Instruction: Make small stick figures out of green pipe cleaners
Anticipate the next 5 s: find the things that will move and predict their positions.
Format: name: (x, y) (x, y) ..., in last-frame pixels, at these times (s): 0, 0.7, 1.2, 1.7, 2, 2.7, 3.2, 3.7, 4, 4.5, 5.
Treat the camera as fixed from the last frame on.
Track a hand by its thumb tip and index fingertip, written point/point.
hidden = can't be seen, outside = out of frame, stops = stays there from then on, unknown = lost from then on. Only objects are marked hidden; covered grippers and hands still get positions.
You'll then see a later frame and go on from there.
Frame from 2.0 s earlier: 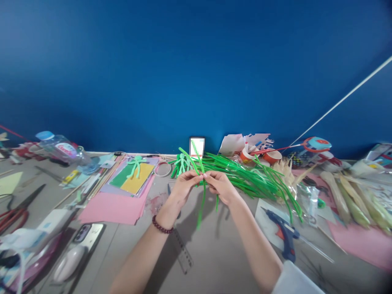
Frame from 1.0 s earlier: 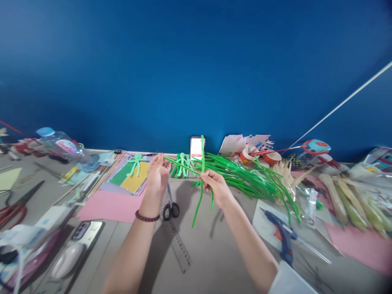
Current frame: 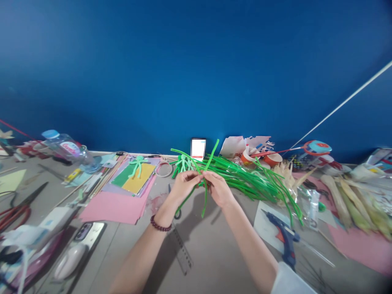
twisted green pipe cleaners: (203, 174) (204, 174) (201, 173) (196, 170) (201, 173) (204, 174) (220, 171) (217, 166) (206, 173) (201, 173) (201, 175)
left hand: (204, 177)/(204, 181) (204, 179)/(202, 182) (201, 174)/(198, 176) (195, 170)/(193, 174) (202, 174)/(201, 178) (203, 177)/(201, 168) (207, 181)/(207, 174) (195, 179)/(196, 174) (202, 177)/(203, 174) (200, 174)/(200, 174) (197, 174)/(199, 173)
right hand: (204, 173)/(203, 175) (229, 161)/(227, 158) (205, 175)/(204, 175) (211, 173)/(209, 174) (204, 176)/(203, 174) (203, 174)/(205, 177) (224, 163)/(226, 169) (221, 166)/(223, 168) (208, 173)/(208, 173) (206, 173)/(204, 173) (204, 177)/(204, 174)

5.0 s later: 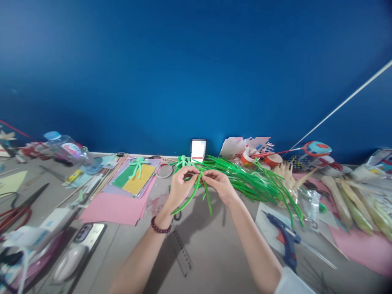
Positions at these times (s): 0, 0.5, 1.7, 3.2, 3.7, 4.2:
twisted green pipe cleaners: (201, 176) (202, 177) (202, 178) (203, 178) (206, 176) (209, 178)
left hand: (197, 174)/(198, 174) (201, 178)/(199, 172) (197, 176)/(200, 175) (201, 179)/(202, 181) (201, 177)/(202, 179) (202, 181)/(205, 182)

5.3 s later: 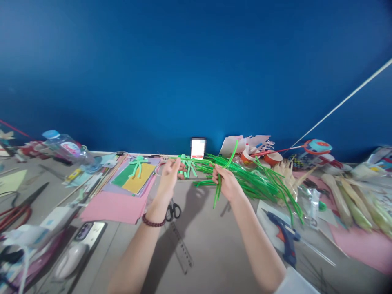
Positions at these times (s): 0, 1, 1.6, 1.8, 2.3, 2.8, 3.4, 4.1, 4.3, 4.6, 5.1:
twisted green pipe cleaners: (207, 173) (205, 174) (206, 174) (206, 173) (205, 174) (208, 173) (203, 172) (201, 171) (200, 171) (200, 172) (197, 171)
left hand: (182, 160)/(182, 160) (208, 178)/(205, 177) (205, 177)/(204, 180) (205, 175)/(204, 179) (205, 176)/(201, 184) (206, 177)/(203, 185) (203, 176)/(205, 173) (202, 174)/(202, 173) (201, 173)/(201, 174) (200, 174)/(199, 173) (198, 173)/(197, 172)
right hand: (215, 166)/(215, 172) (213, 165)/(201, 164) (227, 161)/(216, 160) (217, 167)/(210, 164) (206, 175)/(204, 176) (218, 166)/(218, 170) (209, 171)/(210, 172) (204, 171)/(204, 172) (203, 172)/(203, 172) (203, 171)/(202, 173) (200, 177)/(197, 170)

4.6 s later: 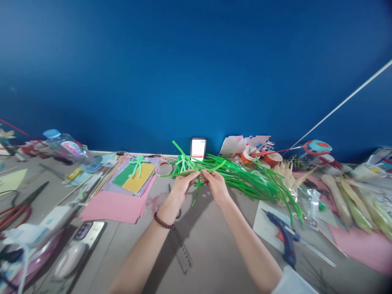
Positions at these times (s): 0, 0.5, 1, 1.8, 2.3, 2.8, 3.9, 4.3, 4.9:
twisted green pipe cleaners: (200, 171) (197, 171) (197, 169) (201, 171) (201, 174) (196, 173) (186, 168) (189, 175) (200, 175)
left hand: (200, 173)/(199, 172) (198, 173)/(197, 172) (198, 171)/(196, 175) (210, 186)/(205, 169) (206, 181)/(203, 167) (196, 169)/(200, 169) (186, 164)/(182, 172) (184, 170)/(183, 170) (202, 176)/(202, 178)

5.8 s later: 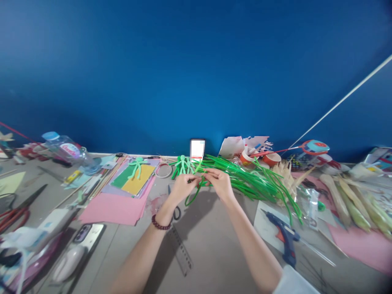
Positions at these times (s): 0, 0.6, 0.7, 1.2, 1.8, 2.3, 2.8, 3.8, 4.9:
twisted green pipe cleaners: (200, 176) (202, 177) (202, 177) (204, 175) (208, 177) (211, 177) (210, 176) (209, 175) (205, 173)
left hand: (201, 178)/(199, 189) (207, 182)/(207, 185) (208, 182)/(206, 187) (206, 179)/(204, 188) (208, 185)/(206, 193) (205, 185)/(203, 191) (204, 184)/(202, 188) (205, 180)/(204, 181) (203, 176)/(205, 175)
right hand: (204, 174)/(203, 170) (205, 173)/(204, 172) (205, 172)/(205, 173) (208, 171)/(206, 168) (211, 170)/(209, 172) (223, 163)/(221, 164) (227, 162)/(227, 163) (231, 160)/(230, 161) (212, 173)/(208, 172)

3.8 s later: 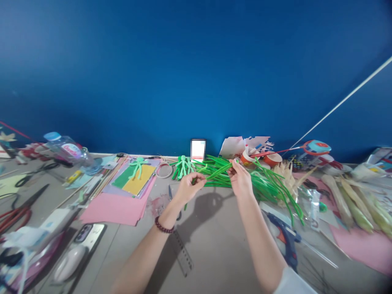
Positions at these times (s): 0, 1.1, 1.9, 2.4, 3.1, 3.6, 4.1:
twisted green pipe cleaners: (209, 176) (206, 174) (197, 184) (197, 184) (199, 179) stops
left hand: (206, 180)/(205, 181) (204, 176)/(206, 175) (193, 168)/(193, 172) (192, 168)/(192, 170) (197, 170)/(200, 171) (191, 167)/(194, 167) (182, 163)/(183, 165)
right hand: (233, 161)/(231, 161) (213, 173)/(209, 172) (194, 182)/(196, 189) (192, 186)/(200, 192) (194, 188)/(198, 192) (193, 188)/(195, 193) (199, 180)/(199, 188)

